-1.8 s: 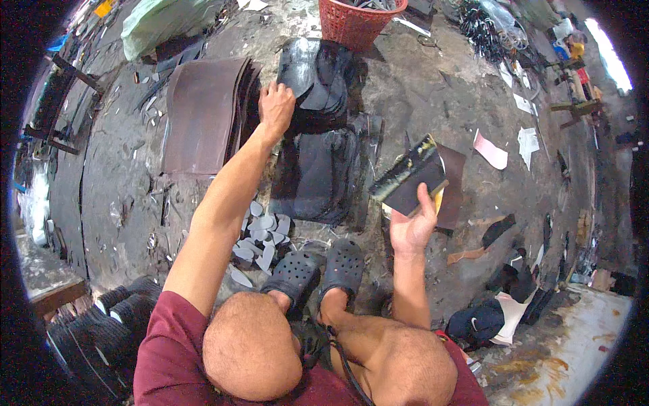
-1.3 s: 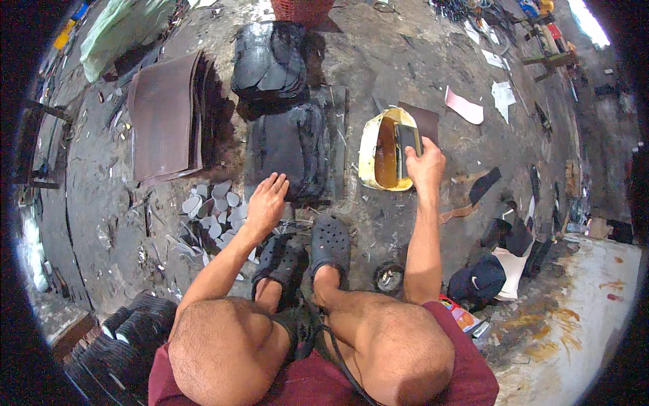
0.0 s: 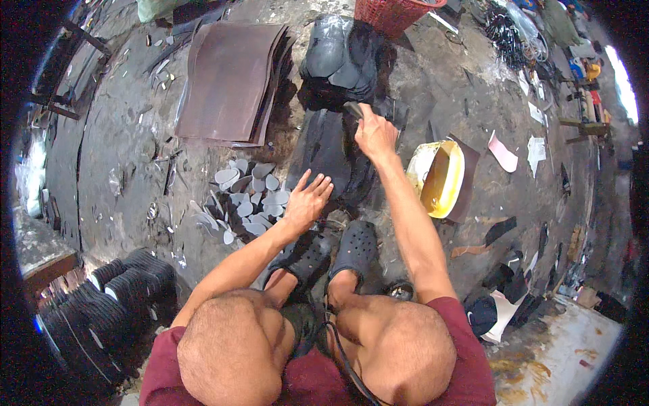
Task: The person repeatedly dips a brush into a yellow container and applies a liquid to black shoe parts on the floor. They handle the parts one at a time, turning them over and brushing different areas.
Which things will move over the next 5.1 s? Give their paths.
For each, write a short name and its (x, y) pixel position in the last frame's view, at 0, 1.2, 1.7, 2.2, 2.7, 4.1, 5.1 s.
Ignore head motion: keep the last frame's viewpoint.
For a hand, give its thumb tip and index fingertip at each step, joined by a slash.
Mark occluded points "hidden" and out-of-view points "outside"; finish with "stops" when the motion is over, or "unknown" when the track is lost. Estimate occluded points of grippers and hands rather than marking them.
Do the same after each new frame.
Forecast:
flat black glue spreader brush: (355, 111) (350, 102) (330, 147) (320, 183) (324, 142) (443, 144) (463, 153)
black shoe sole piece: (327, 152) (327, 152) (327, 152) (327, 152) (327, 152) (330, 145) (343, 50)
left hand: (321, 200)/(330, 184) (328, 185)/(336, 165) (298, 180)/(301, 169) (285, 170)/(286, 160) (281, 172)/(281, 162) (319, 190)/(333, 169) (347, 61)/(350, 58)
right hand: (361, 122)/(360, 108) (361, 111)/(351, 98) (347, 154)/(334, 142) (338, 191)/(323, 181) (341, 152)/(328, 142) (442, 151)/(450, 141) (466, 159)/(471, 153)

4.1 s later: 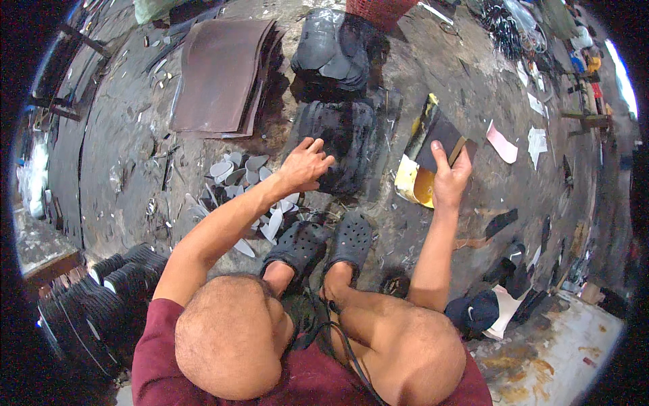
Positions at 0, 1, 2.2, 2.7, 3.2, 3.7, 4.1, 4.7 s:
flat black glue spreader brush: (436, 134) (458, 144) (474, 205) (347, 123) (328, 132) (338, 100) (312, 154) (322, 191)
black shoe sole piece: (324, 140) (337, 45) (324, 42) stops
left hand: (314, 185)/(327, 164) (339, 55)/(341, 53) (311, 188)/(327, 171) (325, 192)/(337, 178) (325, 195)/(339, 178) (326, 186)/(341, 168) (305, 216)/(316, 198) (273, 191)/(276, 180)
right hand: (435, 141)/(444, 132) (461, 149)/(466, 144) (478, 216)/(481, 201) (350, 120)/(357, 108) (343, 133)/(333, 122) (347, 106)/(339, 93) (328, 159)/(316, 150) (332, 198)/(316, 192)

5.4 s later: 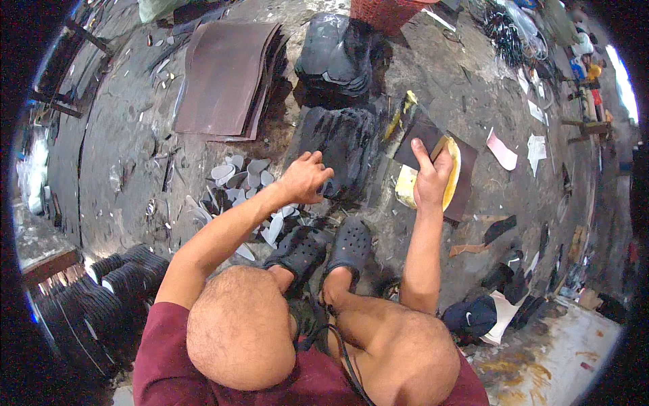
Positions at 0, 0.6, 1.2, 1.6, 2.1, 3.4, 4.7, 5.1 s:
flat black glue spreader brush: (415, 130) (420, 132) (419, 128) (352, 124) (344, 127) (328, 188) (339, 189) (408, 140)
black shoe sole piece: (330, 148) (345, 4) (333, 49) stops
left hand: (317, 192)/(330, 174) outside (330, 152)/(336, 139) (323, 195)/(335, 179) (315, 197)/(328, 180) (271, 194)/(272, 180) (275, 193)/(278, 181) (315, 189)/(327, 173)
right hand: (416, 140)/(421, 138) (424, 139)/(433, 131) (420, 135)/(426, 124) (346, 143)/(343, 124) (359, 140)/(346, 125) (349, 187)/(327, 183) (353, 195)/(335, 191) (406, 155)/(411, 137)

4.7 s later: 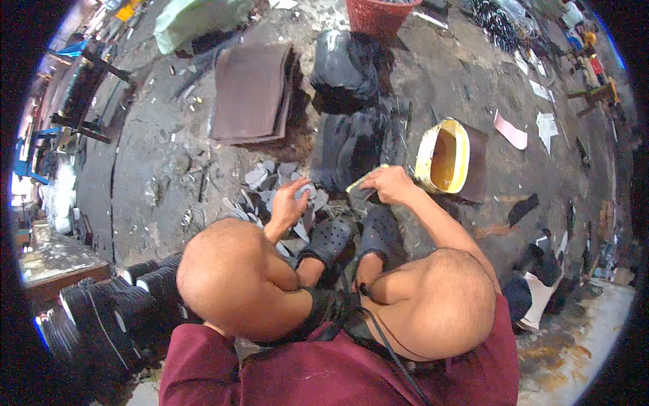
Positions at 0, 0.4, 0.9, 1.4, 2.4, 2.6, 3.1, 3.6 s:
flat black glue spreader brush: (365, 185) (417, 128) (434, 136) (464, 136) (452, 157) (487, 171) (481, 131) (378, 129)
black shoe sole piece: (343, 148) (347, 147) (352, 142) (362, 53) (340, 65) stops
left hand: (307, 192)/(309, 181) (343, 187)/(353, 171) (346, 169)/(347, 159) (362, 51)/(364, 44) (339, 198)/(351, 179) (337, 196)/(350, 178) (336, 197)/(343, 181) (340, 200)/(347, 186)
right hand: (379, 189)/(362, 186) (418, 140)/(420, 125) (432, 145)/(437, 136) (465, 144)/(469, 140) (452, 165)/(464, 155) (492, 175)/(503, 162) (486, 142)/(492, 126) (381, 136)/(390, 124)

